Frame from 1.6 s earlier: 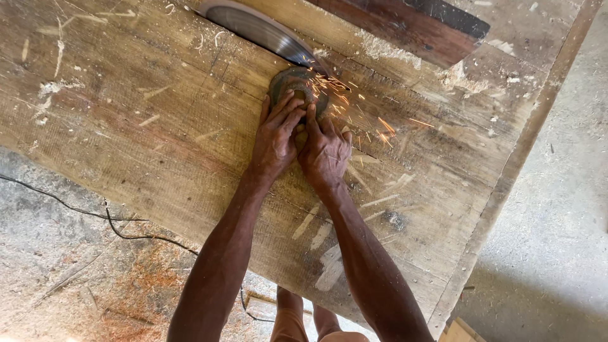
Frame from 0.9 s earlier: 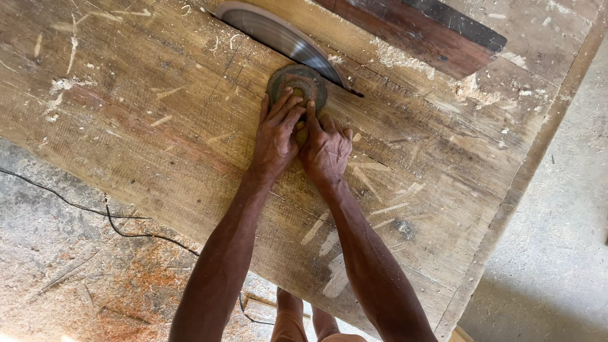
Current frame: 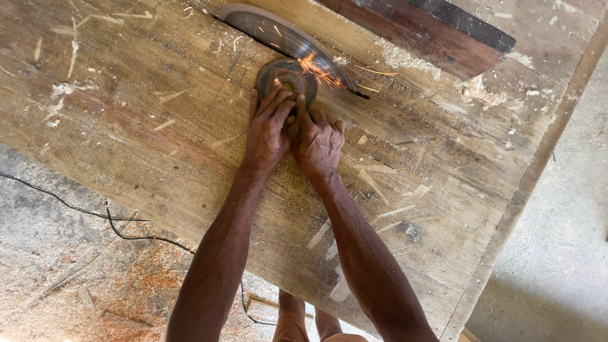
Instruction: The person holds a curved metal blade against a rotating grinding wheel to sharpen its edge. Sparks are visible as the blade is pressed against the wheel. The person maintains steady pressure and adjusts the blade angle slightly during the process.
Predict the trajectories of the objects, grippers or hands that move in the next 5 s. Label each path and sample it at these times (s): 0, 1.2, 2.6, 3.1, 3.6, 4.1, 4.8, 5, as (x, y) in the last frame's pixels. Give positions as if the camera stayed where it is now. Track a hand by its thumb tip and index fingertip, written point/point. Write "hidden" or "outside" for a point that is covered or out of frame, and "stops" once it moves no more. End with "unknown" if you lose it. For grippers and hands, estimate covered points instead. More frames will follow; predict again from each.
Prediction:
round dark grinding disc: (287, 85) (327, 107) (325, 106) (322, 108) (329, 108) (332, 109) stops
left hand: (294, 111)/(297, 100) (331, 139)/(335, 126) (332, 135)/(334, 122) (332, 132)/(334, 119) (335, 137)/(336, 121) (339, 137)/(341, 123) stops
right hand: (294, 119)/(302, 94) (334, 144)/(342, 120) (333, 139)/(340, 117) (333, 141)/(338, 117) (337, 144)/(343, 119) (341, 140)/(346, 121) (340, 144)/(348, 125) (339, 146)/(349, 124)

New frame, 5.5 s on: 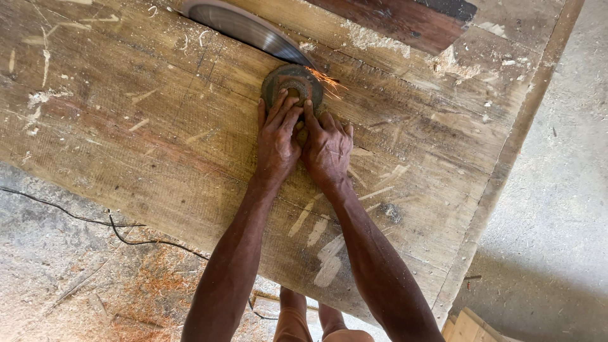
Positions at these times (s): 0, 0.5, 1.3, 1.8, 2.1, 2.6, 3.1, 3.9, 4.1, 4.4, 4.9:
round dark grinding disc: (293, 90) (289, 92) (284, 86) (271, 81) (263, 78) (255, 74) (249, 71) (252, 73) (253, 74) (266, 88) (263, 79)
left hand: (301, 121)/(302, 105) (302, 118)/(301, 107) (293, 114)/(294, 101) (281, 109)/(282, 98) (272, 106)/(274, 93) (266, 100)/(267, 89) (261, 94)/(261, 83) (259, 97)/(263, 84) (262, 99)/(263, 84) (263, 128)/(272, 97) (254, 109)/(267, 91)
right hand: (304, 125)/(310, 101) (302, 127)/(307, 101) (296, 119)/(301, 98) (285, 118)/(290, 93) (281, 114)/(284, 90) (271, 110)/(275, 85) (266, 104)/(269, 79) (263, 108)/(271, 85) (266, 106)/(270, 84) (280, 117)/(280, 98) (268, 109)/(274, 89)

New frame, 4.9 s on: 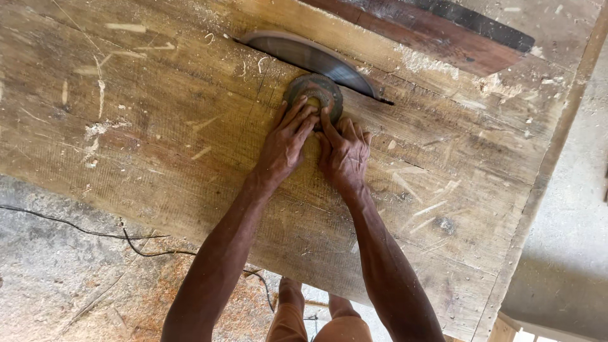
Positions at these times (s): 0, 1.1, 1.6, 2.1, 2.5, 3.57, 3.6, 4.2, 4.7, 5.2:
round dark grinding disc: (313, 100) (310, 99) (320, 103) (329, 107) (339, 110) (349, 113) (348, 113) (342, 110) (334, 107) (327, 104)
left hand: (300, 131)/(318, 112) (302, 128)/(315, 114) (315, 130)/(329, 116) (321, 133)/(334, 119) (328, 136)/(343, 125) (335, 141)/(351, 131) (335, 141)/(351, 130) (332, 137)/(345, 126) (325, 135)/(335, 126) (317, 132)/(329, 121)
right hand: (319, 132)/(326, 110) (319, 127)/(321, 107) (328, 132)/(332, 112) (337, 135)/(340, 114) (344, 140)/(351, 120) (354, 143)/(359, 124) (353, 144)/(359, 125) (350, 139)/(352, 120) (346, 138)/(344, 118) (335, 132)/(336, 112)

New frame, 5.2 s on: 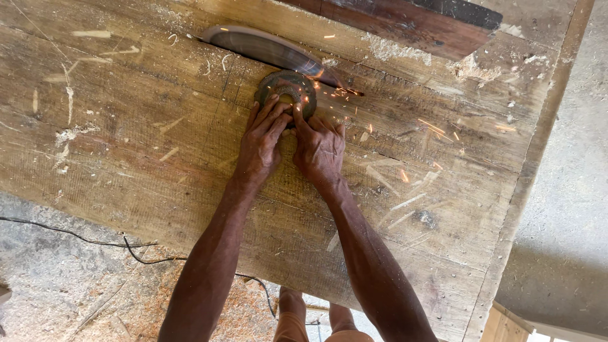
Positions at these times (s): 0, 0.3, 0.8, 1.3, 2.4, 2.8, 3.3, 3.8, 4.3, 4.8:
round dark grinding disc: (286, 98) (290, 100) (318, 108) (322, 108) (320, 108) (326, 110) (322, 109) (323, 108) (315, 105) (307, 102)
left hand: (279, 130)/(290, 117) (284, 127)/(295, 116) (308, 139)/(321, 126) (310, 139)/(326, 128) (313, 142)/(324, 127) (316, 142)/(328, 130) (313, 141)/(325, 127) (312, 143)/(324, 129) (312, 136)/(317, 126) (306, 131)/(310, 122)
right hand: (298, 128)/(296, 105) (300, 132)/(303, 107) (328, 140)/(330, 115) (336, 142)/(334, 119) (337, 140)/(334, 114) (340, 142)/(340, 117) (337, 139)/(337, 115) (340, 139)/(337, 117) (331, 136)/(328, 113) (322, 132)/(320, 109)

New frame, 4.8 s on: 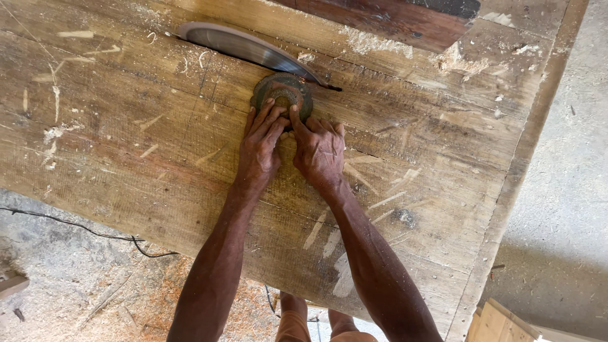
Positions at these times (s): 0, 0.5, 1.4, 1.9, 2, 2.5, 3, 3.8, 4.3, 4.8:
round dark grinding disc: (282, 100) (271, 96) (254, 91) (275, 98) (272, 97) (264, 93) (268, 96) (275, 99) (286, 103) (285, 101)
left hand: (283, 129)/(287, 120) (271, 127)/(277, 117) (253, 119)/(261, 110) (271, 130)/(281, 117) (269, 128)/(278, 117) (269, 122)/(272, 112) (268, 128)/(276, 116) (273, 131)/(281, 117) (281, 135)/(291, 124) (280, 135)/(290, 121)
right hand: (298, 130)/(295, 107) (286, 127)/(283, 104) (273, 121)/(268, 98) (296, 128)/(289, 107) (293, 127)/(285, 103) (284, 127)/(278, 104) (291, 127)/(281, 101) (293, 127)/(285, 104) (304, 136)/(298, 111) (302, 132)/(297, 108)

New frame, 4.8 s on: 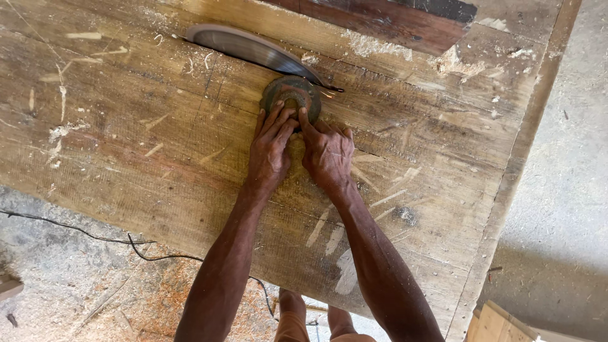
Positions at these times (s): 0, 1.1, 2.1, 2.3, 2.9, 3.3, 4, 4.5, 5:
round dark grinding disc: (291, 103) (276, 97) (256, 90) (255, 90) (280, 99) (289, 114) (289, 110) (288, 102) (282, 100)
left hand: (285, 135)/(295, 122) (273, 132)/(283, 118) (264, 117)/(265, 106) (260, 121)/(265, 110) (279, 134)/(288, 119) (306, 145)/(298, 129) (298, 140)/(296, 125) (290, 135)/(296, 117) (289, 135)/(292, 113)
right hand: (306, 132)/(302, 110) (298, 129)/(287, 105) (276, 122)/(269, 98) (274, 122)/(270, 101) (298, 127)/(293, 106) (316, 139)/(309, 122) (306, 144)/(310, 127) (305, 135)/(306, 118) (302, 130)/(301, 116)

